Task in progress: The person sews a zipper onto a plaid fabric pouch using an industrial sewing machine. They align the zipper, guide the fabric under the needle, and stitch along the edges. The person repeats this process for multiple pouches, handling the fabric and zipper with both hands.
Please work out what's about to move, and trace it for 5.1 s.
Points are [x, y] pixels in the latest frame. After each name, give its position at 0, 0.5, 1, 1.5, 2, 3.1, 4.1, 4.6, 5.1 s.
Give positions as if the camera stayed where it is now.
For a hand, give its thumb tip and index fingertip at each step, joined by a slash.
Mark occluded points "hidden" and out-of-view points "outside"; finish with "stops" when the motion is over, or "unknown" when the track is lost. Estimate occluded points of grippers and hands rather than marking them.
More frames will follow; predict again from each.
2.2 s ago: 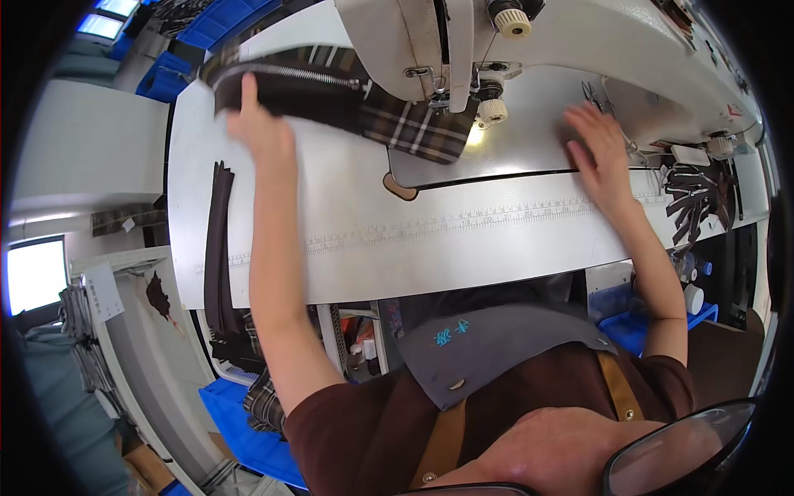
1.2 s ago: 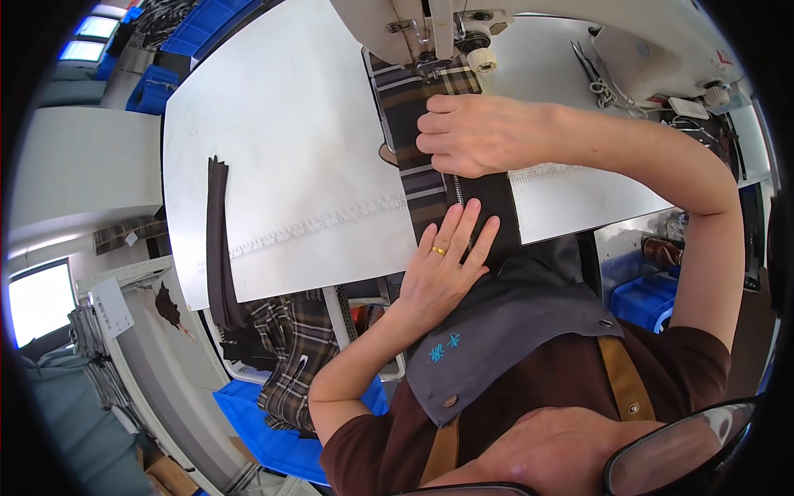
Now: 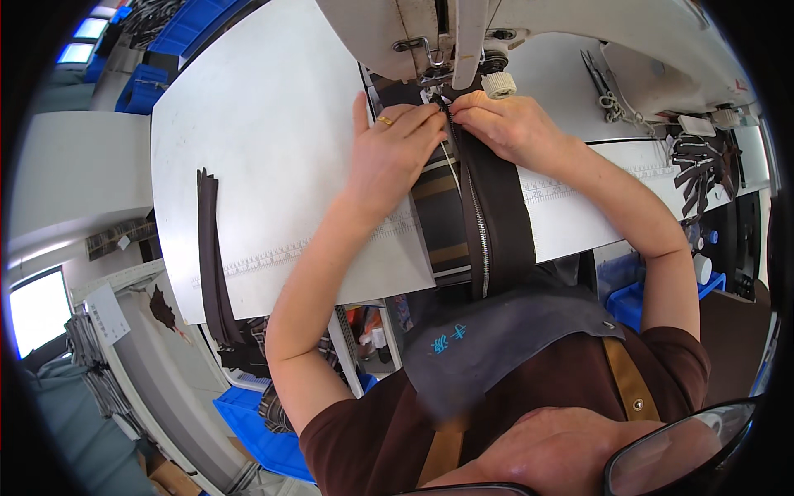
dark brown fabric strip: hidden hidden hidden hidden hidden hidden [204, 247] [377, 262] [423, 219]
left hand: [441, 136]/[440, 115] [436, 143]/[425, 113] [438, 147]/[425, 118] [432, 141]/[427, 121] [430, 146]/[434, 124] [426, 122]/[432, 109] [198, 222]/[196, 223] [378, 313]/[398, 262] [408, 186]/[429, 145]
right hand: [465, 126]/[462, 118] [472, 127]/[461, 119] [472, 132]/[470, 126] [471, 130]/[472, 116] [456, 151]/[444, 126] [465, 142]/[451, 120] [471, 135]/[453, 115] [465, 139]/[447, 119] [460, 146]/[452, 125]

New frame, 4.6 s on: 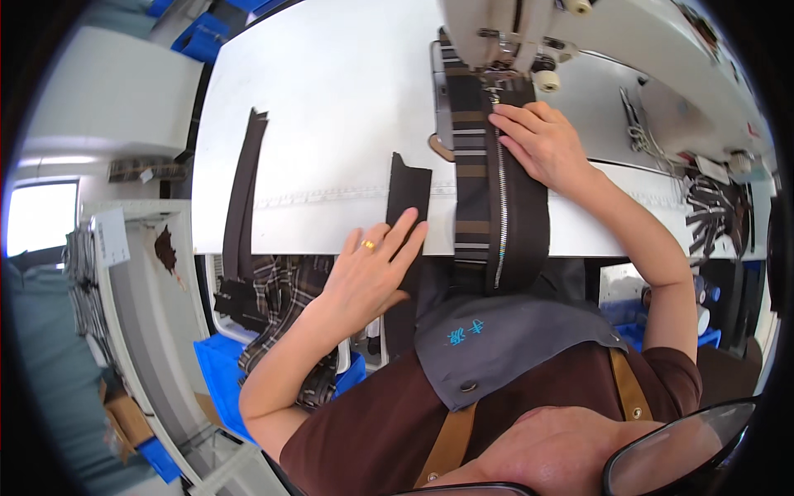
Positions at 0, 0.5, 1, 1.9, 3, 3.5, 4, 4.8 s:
dark brown fabric strip: [404, 229] [459, 194] [468, 195] [467, 195] [467, 194] [465, 194] [464, 195] hidden
left hand: [392, 279]/[425, 232] [452, 163]/[479, 131] [468, 133]/[488, 111] [474, 144]/[490, 107] [485, 153]/[493, 111] stops

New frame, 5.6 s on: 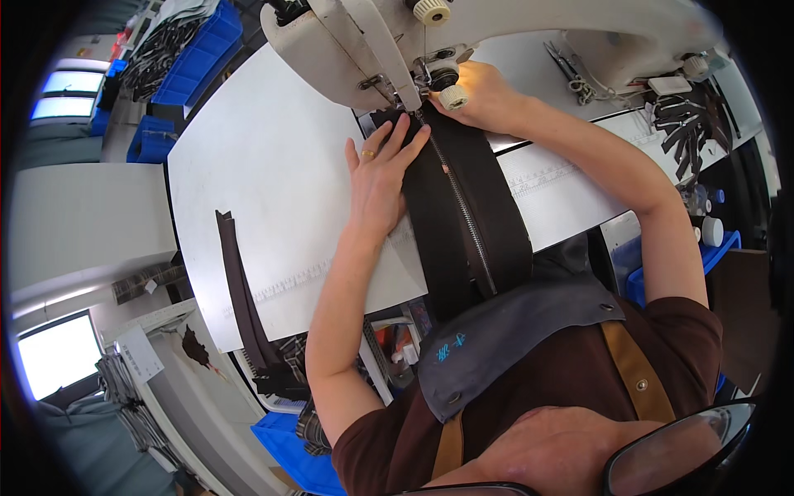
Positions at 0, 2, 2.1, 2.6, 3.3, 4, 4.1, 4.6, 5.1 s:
plaid fabric panel with zipper: [466, 198] [471, 193] [470, 191] [467, 190] [462, 183] [461, 187] [461, 186] [459, 183] [458, 177]
dark brown fabric strip: [435, 221] [439, 211] [439, 211] [434, 207] [424, 195] [420, 199] [422, 199] [428, 193] [437, 202]
left hand: [431, 169]/[427, 127] [428, 171]/[424, 137] [427, 168]/[423, 134] [420, 159]/[420, 125] [441, 249]/[454, 231] [434, 267]/[462, 243] [435, 267]/[458, 240] [440, 258]/[459, 231] [426, 186]/[424, 160]
right hand: [436, 105]/[442, 96] [430, 116]/[440, 102] [429, 113]/[439, 100] [462, 114]/[421, 105] [508, 157]/[492, 146] [501, 238]/[480, 222] [501, 245]/[482, 229] [504, 260]/[485, 243] [505, 263]/[481, 246]

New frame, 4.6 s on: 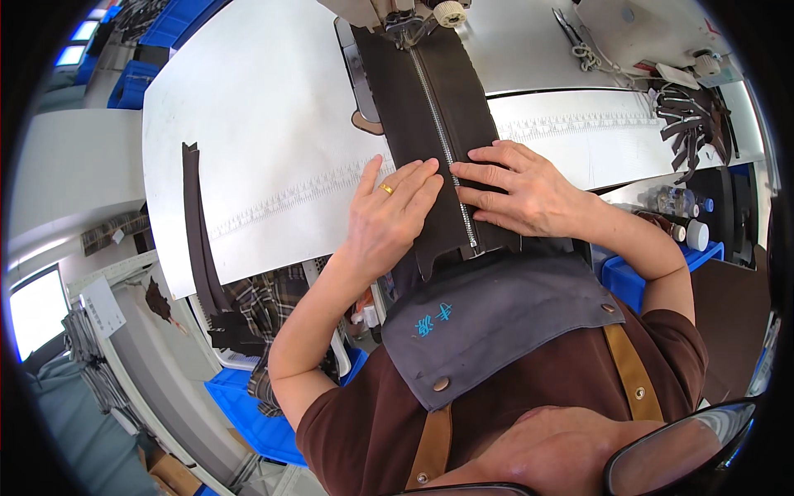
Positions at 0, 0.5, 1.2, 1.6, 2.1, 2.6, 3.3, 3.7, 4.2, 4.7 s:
plaid fabric panel with zipper: [443, 124] [442, 119] [438, 107] [436, 99] [436, 132] [440, 125] [430, 119] [420, 120] [392, 78] [417, 107]
dark brown fabric strip: [407, 130] [415, 144] [412, 133] [409, 130] [398, 93] [379, 58] [375, 50] hidden hidden hidden
left hand: [412, 202]/[436, 175] [406, 126]/[408, 99] [408, 105]/[404, 74] [419, 112]/[408, 74] [415, 102]/[410, 76] [404, 92]/[410, 72] [400, 74]/[400, 56] [397, 61]/[394, 52] [387, 58]/[391, 51] [395, 60]/[395, 54]
right hand: [482, 214]/[463, 192] [482, 217]/[458, 194] [477, 199]/[453, 172] [477, 193]/[452, 169] [459, 128]/[437, 114] [444, 85]/[422, 74] [418, 68]/[415, 58] [409, 57]/[420, 54] [384, 116]/[381, 90] [452, 134]/[444, 116]

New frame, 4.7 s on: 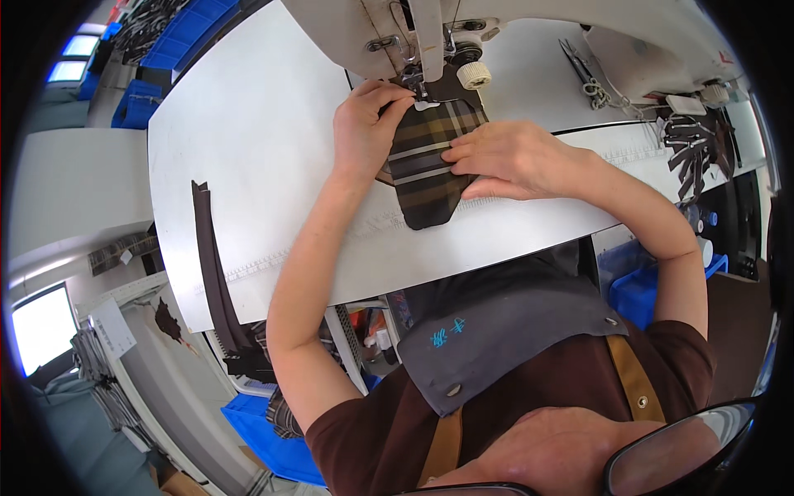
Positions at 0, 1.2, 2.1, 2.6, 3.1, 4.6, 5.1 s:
plaid fabric panel with zipper: [432, 151] [436, 152] [438, 152] [437, 147] [442, 152] [379, 212] [370, 208]
metal thread snips: [579, 67] [579, 67] [579, 67] [579, 67] [579, 67] [457, 183] [527, 116]
left hand: [407, 99]/[407, 92] [405, 108]/[413, 97] [393, 108]/[411, 95] [394, 105]/[410, 93] [395, 116]/[411, 101] [413, 267]/[410, 264] [441, 295]/[436, 280]
right hand: [467, 180]/[460, 161] [479, 161]/[491, 159] [461, 107]/[428, 96] [459, 102]/[427, 91] [464, 111]/[435, 102] [471, 188]/[467, 172] [497, 141]/[493, 107]

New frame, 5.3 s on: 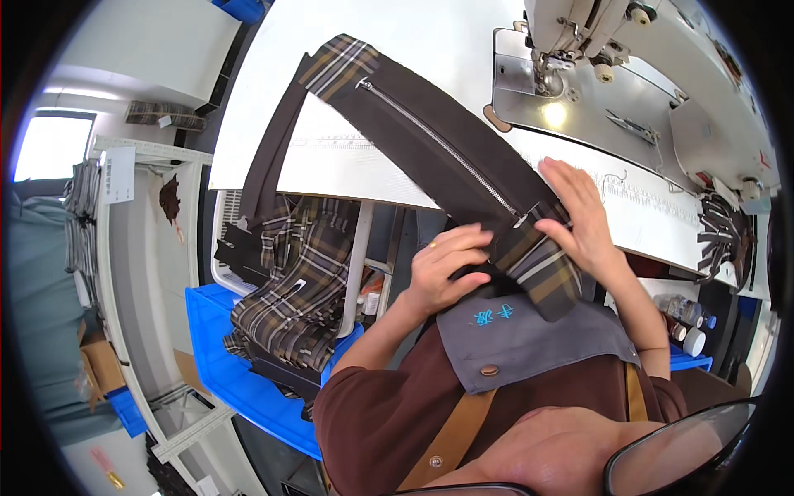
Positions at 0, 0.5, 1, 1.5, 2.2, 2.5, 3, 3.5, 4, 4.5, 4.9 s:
plaid fabric panel with zipper: [444, 151] [438, 158] [442, 160] [365, 198] [215, 382] [284, 361] hidden hidden hidden hidden hidden
plaid fabric panel with slit: hidden hidden hidden hidden hidden hidden hidden hidden [415, 162] [525, 90] [494, 135]
left hand: [483, 264]/[482, 245] [442, 211]/[454, 227] [344, 143]/[372, 121] [284, 125]/[279, 112] [191, 357]/[193, 352] [234, 298]/[223, 296] [346, 208]/[334, 188] [388, 162]/[380, 137] [418, 138]/[408, 107] outside [464, 62]/[468, 41]
right hand: [540, 223]/[546, 168] [530, 224]/[536, 191] [547, 247]/[547, 241] [480, 302]/[461, 292] [630, 115]/[621, 100] [645, 118]/[646, 102] [618, 122]/[622, 115] [614, 124]/[617, 118] [446, 223]/[450, 160] [549, 107]/[531, 102] [536, 177]/[528, 149]

